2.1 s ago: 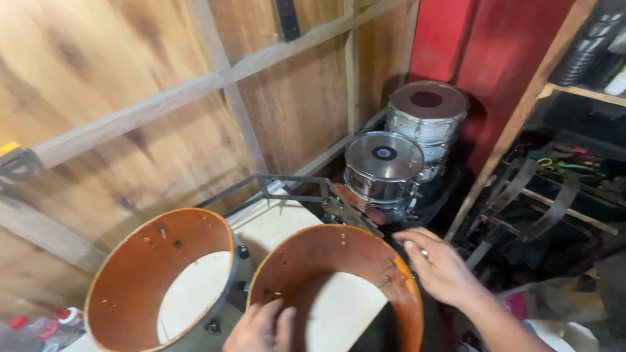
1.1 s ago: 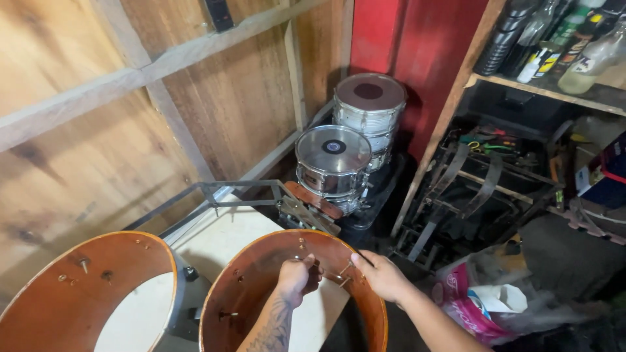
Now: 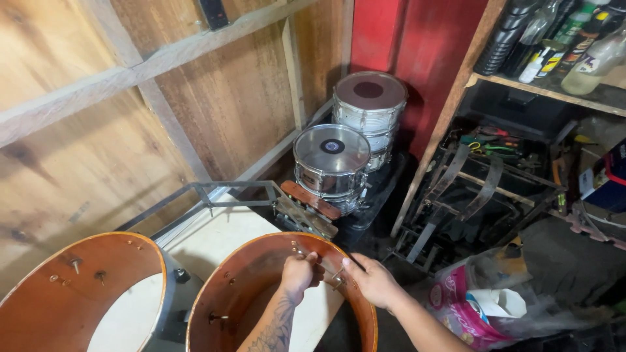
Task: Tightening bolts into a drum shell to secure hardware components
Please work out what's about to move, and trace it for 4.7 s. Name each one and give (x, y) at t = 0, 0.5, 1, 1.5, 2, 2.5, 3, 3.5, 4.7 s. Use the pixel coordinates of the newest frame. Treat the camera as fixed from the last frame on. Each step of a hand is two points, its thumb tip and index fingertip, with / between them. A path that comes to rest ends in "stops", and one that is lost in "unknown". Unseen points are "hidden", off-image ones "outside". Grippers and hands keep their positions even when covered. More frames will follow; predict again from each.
left hand: (314, 253)/(320, 261) (319, 254)/(324, 261) (320, 257)/(322, 260) (314, 258)/(320, 264) (331, 261)/(328, 266) (332, 258)/(326, 276) (314, 253)/(319, 262) (320, 255)/(323, 262) (312, 262)/(314, 261)

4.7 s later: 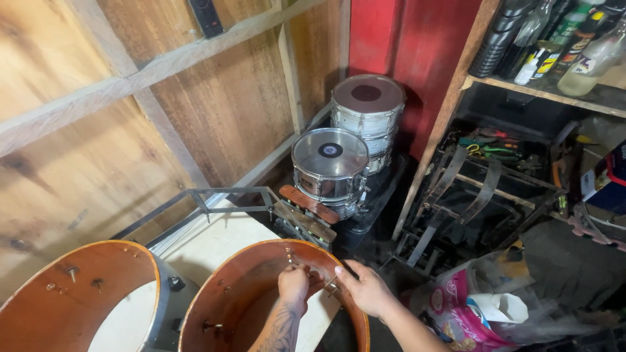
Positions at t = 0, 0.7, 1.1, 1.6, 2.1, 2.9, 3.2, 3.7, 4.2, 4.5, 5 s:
small metal wrench: (312, 276) (311, 275) (311, 275) (314, 270) (321, 269) (331, 276) (322, 273) (301, 266) (304, 263) (307, 264) (310, 259)
left hand: (305, 268)/(308, 267) (308, 269)/(312, 271) (309, 274)/(313, 270) (315, 266)/(319, 270) (319, 273)/(324, 279) (334, 275)/(326, 288) (319, 266)/(319, 276) (288, 252)/(295, 262) (287, 250)/(295, 260) (289, 250)/(294, 260) (296, 245)/(303, 252)

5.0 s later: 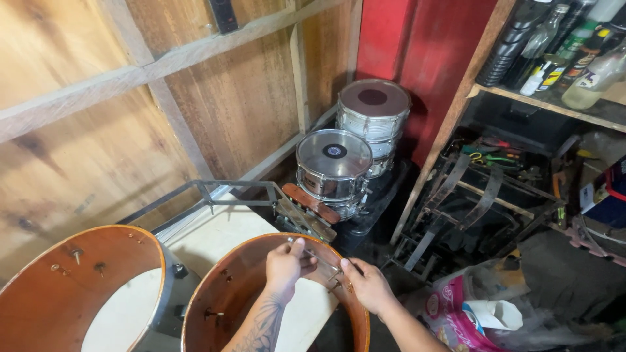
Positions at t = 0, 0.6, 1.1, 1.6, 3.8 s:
small metal wrench: (313, 254) (315, 251) (320, 248) (325, 249) (366, 287)
left hand: (300, 240)/(306, 248) (307, 237)/(313, 244) (315, 238)/(313, 244) (321, 235)/(314, 233) (364, 296)/(360, 291)
right hand: (344, 260)/(339, 264) (344, 260)/(347, 261) (343, 259)/(341, 267) (344, 261)/(341, 272) (362, 288)/(358, 282)

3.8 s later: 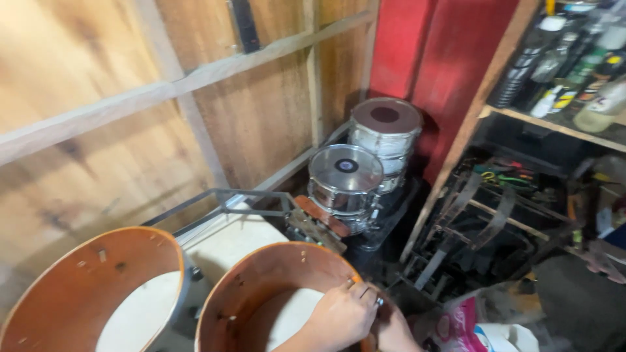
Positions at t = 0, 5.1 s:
small metal wrench: (377, 300) outside
drum shell with glossy orange interior: (284, 306) (294, 263)
left hand: (374, 309)/(370, 305) outside
right hand: (371, 305)/(368, 298) (328, 264)/(341, 232)

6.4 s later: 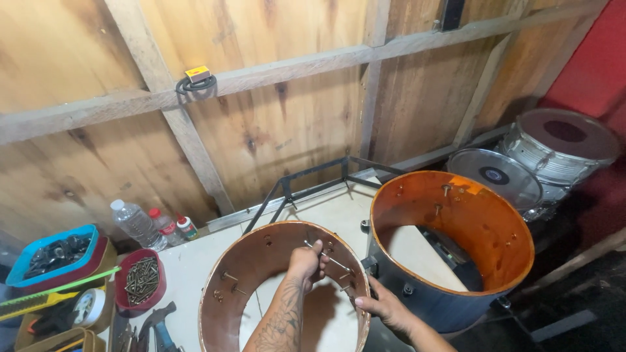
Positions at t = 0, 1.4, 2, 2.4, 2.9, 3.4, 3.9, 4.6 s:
small metal wrench: (329, 257) (339, 252) (367, 280) (367, 281) (333, 259) (329, 255) (339, 251) (338, 249)
left hand: (319, 242)/(322, 252) (335, 241)/(327, 251) (362, 290)/(355, 286) (362, 292)/(353, 289) (323, 249)/(325, 258) (317, 243)/(318, 249) (331, 239)/(327, 250) (334, 238)/(329, 246)

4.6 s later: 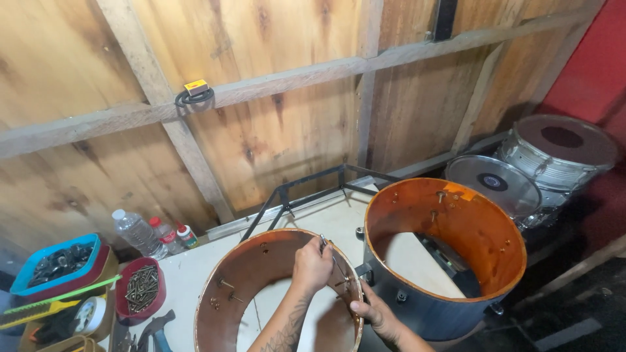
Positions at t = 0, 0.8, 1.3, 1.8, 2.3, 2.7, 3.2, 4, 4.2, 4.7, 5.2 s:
small metal wrench: (333, 256) (341, 261) (362, 288) (326, 271) (320, 276) (316, 279) (323, 275) (328, 281) (328, 280) (325, 276) (334, 272)
left hand: (328, 246)/(323, 253) (342, 257)/(332, 265) (355, 286)/(345, 288) (328, 266)/(323, 271) (325, 269)/(323, 269) (311, 264)/(312, 275) (314, 256)/(315, 266) (311, 265)/(317, 266) (315, 263)/(319, 268) (317, 262)/(320, 269) (333, 269)/(327, 277)
right hand: (354, 304)/(345, 276) (356, 307)/(348, 277) (358, 308)/(355, 275) (377, 283)/(361, 286) (364, 288)/(354, 292) (363, 277)/(357, 296) (353, 279)/(351, 291) (355, 280)/(358, 292) (353, 280)/(359, 295) (350, 279)/(350, 302) (352, 277)/(352, 300)

